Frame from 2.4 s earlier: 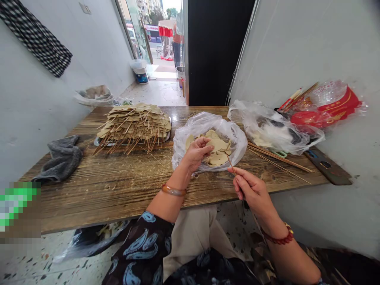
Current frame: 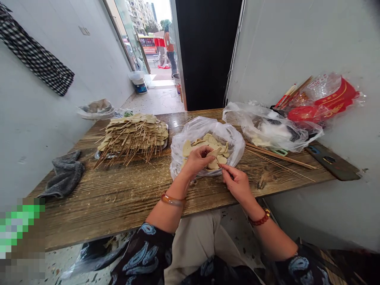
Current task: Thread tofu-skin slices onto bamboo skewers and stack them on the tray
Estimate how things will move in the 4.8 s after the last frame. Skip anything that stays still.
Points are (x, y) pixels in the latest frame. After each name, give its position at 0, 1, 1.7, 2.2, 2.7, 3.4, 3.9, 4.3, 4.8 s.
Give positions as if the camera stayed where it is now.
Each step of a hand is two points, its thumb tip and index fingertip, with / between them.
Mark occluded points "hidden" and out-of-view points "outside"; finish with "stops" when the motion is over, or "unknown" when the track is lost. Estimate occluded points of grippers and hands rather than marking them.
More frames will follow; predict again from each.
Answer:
bamboo skewer: (222, 167) (221, 166) (220, 166) (218, 165) (216, 162) (219, 171) (218, 167) (221, 164) (233, 167)
tofu-skin slice: (213, 159) (212, 160) (213, 161) (212, 161) (212, 159) (214, 164) (215, 163) (217, 161) (229, 158)
left hand: (218, 158)/(215, 154) (214, 154)/(211, 153) (214, 154)/(211, 153) (212, 154)/(209, 154) (214, 155)/(211, 151) (210, 151)/(211, 154) (215, 154)/(215, 155) (216, 153)/(217, 155) (213, 163)/(213, 161)
right hand: (223, 171)/(217, 165) (224, 172)/(219, 166) (222, 170)/(216, 164) (218, 168)/(215, 168) (215, 163)/(214, 169) (220, 174)/(217, 173) (219, 169)/(215, 169) (224, 166)/(219, 167) (236, 170)/(231, 169)

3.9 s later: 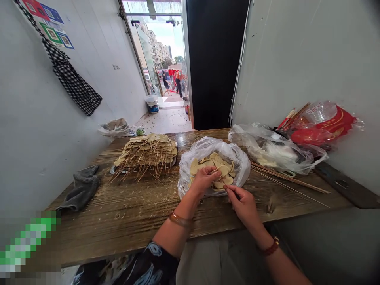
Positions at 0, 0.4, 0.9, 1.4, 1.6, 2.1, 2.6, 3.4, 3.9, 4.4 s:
bamboo skewer: (226, 186) (229, 184) (241, 187) (241, 186) (241, 186) (240, 188) (232, 194) stops
tofu-skin slice: (223, 182) (225, 179) (237, 177) (238, 177) (238, 177) (237, 179) (228, 186) stops
tofu-skin slice: hidden hidden hidden hidden hidden (217, 173) (210, 166) stops
left hand: (223, 173)/(223, 174) (224, 172)/(225, 174) (221, 182)/(221, 180) (221, 180)/(223, 183) (220, 182)/(222, 181) (218, 172)/(216, 170) (211, 164)/(209, 162) (213, 167)/(212, 165) (211, 166)/(210, 164) (214, 168)/(213, 167)
right hand: (227, 189)/(223, 188) (232, 186)/(227, 186) (244, 190)/(239, 189) (244, 190)/(239, 188) (244, 190)/(239, 188) (243, 193)/(238, 190) (237, 199)/(232, 197) stops

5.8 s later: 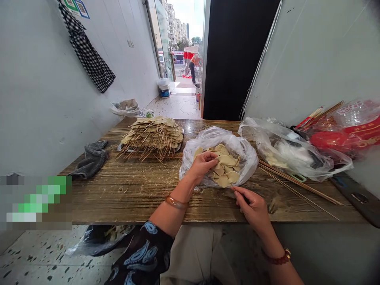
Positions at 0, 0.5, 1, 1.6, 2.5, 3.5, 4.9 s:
bamboo skewer: (232, 186) (231, 185) (232, 185) (236, 183) (231, 181) (234, 187) (258, 185)
tofu-skin slice: (228, 179) (228, 178) (228, 177) (234, 176) (228, 172) (234, 176) (256, 179)
tofu-skin slice: (216, 162) (216, 161) (219, 161) (231, 164) (227, 160) (235, 164) (255, 168)
left hand: (222, 161)/(219, 159) (222, 160)/(219, 160) (222, 163)/(219, 162) (230, 167)/(228, 164) (225, 163)/(228, 159) (237, 170)/(233, 165) (218, 165)/(221, 163)
right hand: (237, 193)/(231, 189) (237, 192)/(231, 188) (237, 191)/(231, 189) (240, 189)/(234, 187) (233, 185)/(227, 184) (241, 193)/(232, 190) (262, 188)/(253, 189)

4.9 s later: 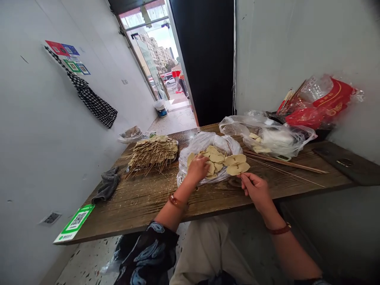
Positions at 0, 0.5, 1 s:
left hand: (208, 165)/(211, 162) (216, 161)/(217, 161) unknown

